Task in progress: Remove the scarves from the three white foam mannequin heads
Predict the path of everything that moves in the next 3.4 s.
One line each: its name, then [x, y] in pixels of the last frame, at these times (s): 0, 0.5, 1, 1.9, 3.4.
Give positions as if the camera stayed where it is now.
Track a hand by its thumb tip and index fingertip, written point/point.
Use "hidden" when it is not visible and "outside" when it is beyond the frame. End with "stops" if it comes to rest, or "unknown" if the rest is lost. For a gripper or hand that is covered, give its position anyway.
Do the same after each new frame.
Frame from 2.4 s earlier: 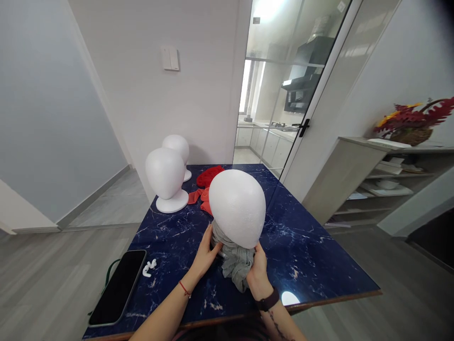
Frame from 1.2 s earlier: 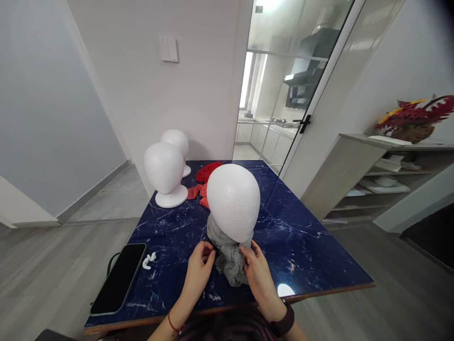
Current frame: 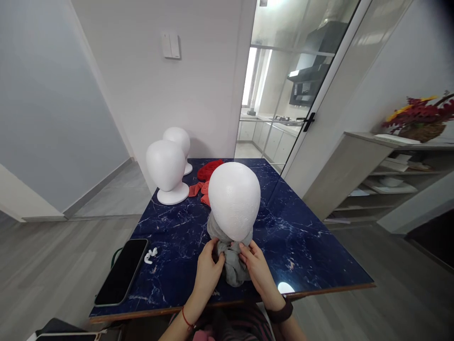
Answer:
grey scarf: [232, 258] [231, 258] [226, 259] [226, 269] [211, 267]
left hand: [222, 253]/[222, 241] [224, 256]/[223, 244] [211, 271]/[214, 256] unknown
right hand: [240, 244]/[238, 235] [241, 241]/[240, 232] [243, 242]/[244, 234] [248, 241]/[245, 240] [246, 295]/[235, 293]

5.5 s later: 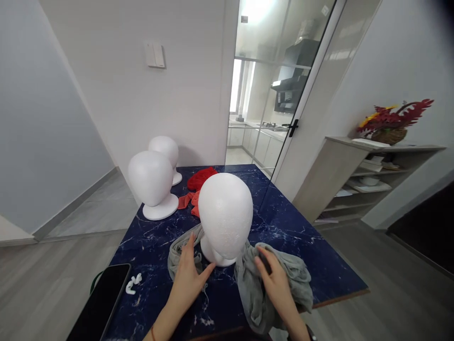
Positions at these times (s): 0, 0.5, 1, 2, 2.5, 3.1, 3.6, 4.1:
grey scarf: [264, 284] [277, 274] [256, 242] [234, 244] [226, 247] [238, 250] [238, 254] [229, 253]
white foam mannequin head: [226, 218] [228, 215] [133, 214] [157, 225] stops
left hand: [211, 260]/[195, 233] [228, 240]/[215, 219] [148, 248]/[141, 235] [163, 253]/[161, 242] [166, 280]/[166, 272] [227, 256]/[226, 231] [233, 265]/[231, 260] [222, 251]/[226, 234]
right hand: [257, 260]/[257, 248] [266, 267]/[259, 254] [267, 229]/[264, 218] [237, 246]/[224, 234] [221, 250]/[212, 239] [231, 238]/[225, 232] [249, 241]/[238, 227] [228, 253]/[215, 233]

